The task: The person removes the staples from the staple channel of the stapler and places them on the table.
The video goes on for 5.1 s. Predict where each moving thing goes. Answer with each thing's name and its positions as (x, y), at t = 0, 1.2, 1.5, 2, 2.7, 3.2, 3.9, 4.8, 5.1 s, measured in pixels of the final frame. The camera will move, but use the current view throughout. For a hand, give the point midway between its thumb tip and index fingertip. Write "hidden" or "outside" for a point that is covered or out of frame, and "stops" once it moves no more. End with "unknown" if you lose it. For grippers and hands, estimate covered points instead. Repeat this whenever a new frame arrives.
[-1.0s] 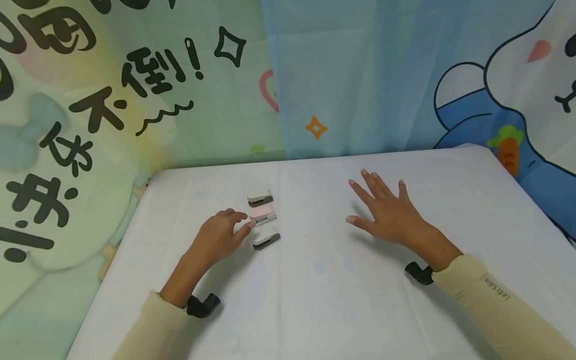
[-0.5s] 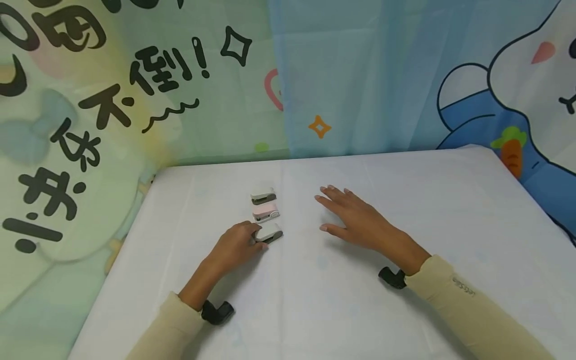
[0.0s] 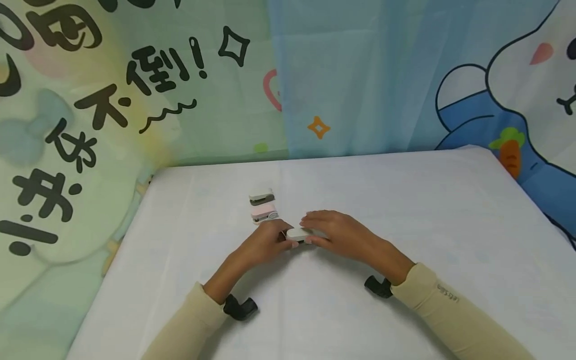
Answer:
white and gray mini stapler: (298, 236) (310, 242) (316, 241) (317, 242) (310, 244) (306, 244) (317, 239) stops
small strip of metal staples: hidden hidden hidden hidden hidden (306, 242) (318, 220) (314, 185) (313, 185)
left hand: (307, 238) (314, 245) (314, 245) (314, 248) (316, 244) (316, 244) (316, 245) (311, 246) (310, 246)
right hand: (316, 231) (321, 238) (336, 237) (338, 234) (326, 239) (323, 241) (332, 224) (329, 183) (327, 186)

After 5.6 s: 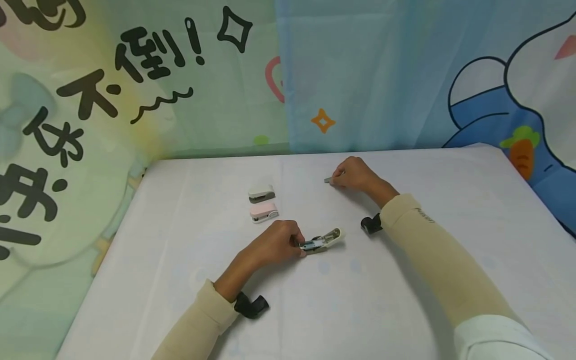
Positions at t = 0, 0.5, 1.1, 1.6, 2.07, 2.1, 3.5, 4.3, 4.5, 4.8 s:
white and gray mini stapler: (320, 242) (320, 242) (329, 230) (356, 201) (378, 190) (379, 190) (389, 188) stops
pink mini stapler: (264, 212) (264, 212) (264, 212) (264, 212) (264, 212) (264, 212) hidden (259, 212) (262, 215) (279, 221)
left hand: (314, 247) (315, 246) (323, 234) (350, 208) (372, 194) (373, 194) (321, 185) (270, 214) (273, 218) (288, 225)
right hand: (342, 182) (348, 187) (354, 222) (380, 194) (403, 181) (405, 181) (328, 180) (272, 212) (275, 215) (293, 222)

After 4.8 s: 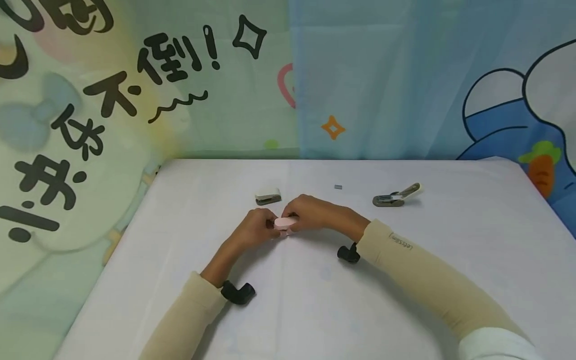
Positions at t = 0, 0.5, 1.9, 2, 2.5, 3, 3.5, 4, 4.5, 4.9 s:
pink mini stapler: (284, 224) (313, 232) (324, 240) (323, 236) (316, 238) (309, 241) (307, 241) (317, 238) stops
small strip of metal staples: hidden hidden hidden hidden hidden hidden (307, 237) (317, 216) (322, 197) (326, 197)
left hand: (293, 229) (319, 234) (319, 241) (318, 239) (318, 238) (319, 240) (319, 240) (317, 242) stops
right hand: (298, 226) (322, 235) (342, 233) (342, 231) (328, 224) (325, 237) (323, 237) (332, 218) (336, 195) (340, 196)

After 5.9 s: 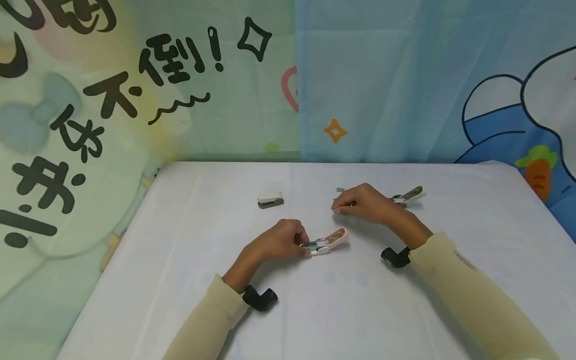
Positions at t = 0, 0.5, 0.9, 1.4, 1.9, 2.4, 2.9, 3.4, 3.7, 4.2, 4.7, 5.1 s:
pink mini stapler: (324, 242) (325, 242) (330, 240) (345, 233) (379, 228) (399, 223) stops
left hand: (318, 247) (318, 247) (323, 243) (340, 237) (369, 231) (390, 227) (389, 227) (369, 199) (320, 183) (283, 178) (281, 198) (283, 200)
right hand: (345, 209) (348, 236) (353, 231) (367, 224) (397, 217) (417, 213) (420, 217) (379, 186) (343, 180) (294, 182) (281, 193) (283, 197)

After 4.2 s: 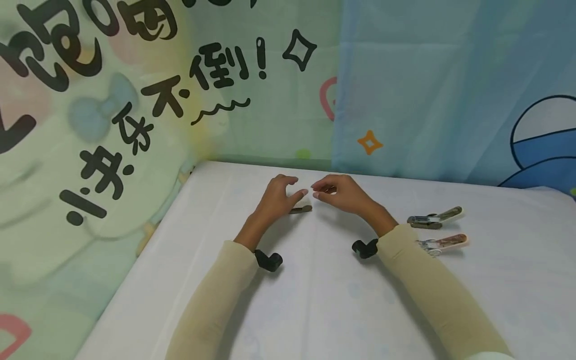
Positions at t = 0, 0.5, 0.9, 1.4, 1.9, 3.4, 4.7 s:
white and gray mini stapler: (301, 206) (296, 204) (300, 206) (314, 215) (347, 233) (360, 242) (347, 244)
left hand: (314, 186) (309, 206) (311, 208) (324, 218) (355, 238) (357, 242) (356, 245)
right hand: (324, 191) (310, 201) (312, 205) (327, 217) (360, 233) (383, 246) (362, 243)

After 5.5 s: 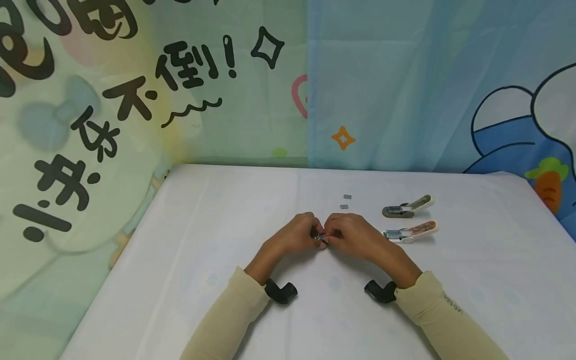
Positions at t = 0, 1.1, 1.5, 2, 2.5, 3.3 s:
white and gray mini stapler: (321, 239) (327, 240) (327, 240) (328, 241) (327, 241) (351, 248)
small strip of metal staples: (321, 236) (338, 208) (338, 216) (345, 218) stops
left hand: (333, 240) (321, 244) (321, 244) (320, 243) (320, 244) (344, 253)
right hand: (337, 237) (351, 211) (352, 216) (360, 219) (350, 222) (374, 242)

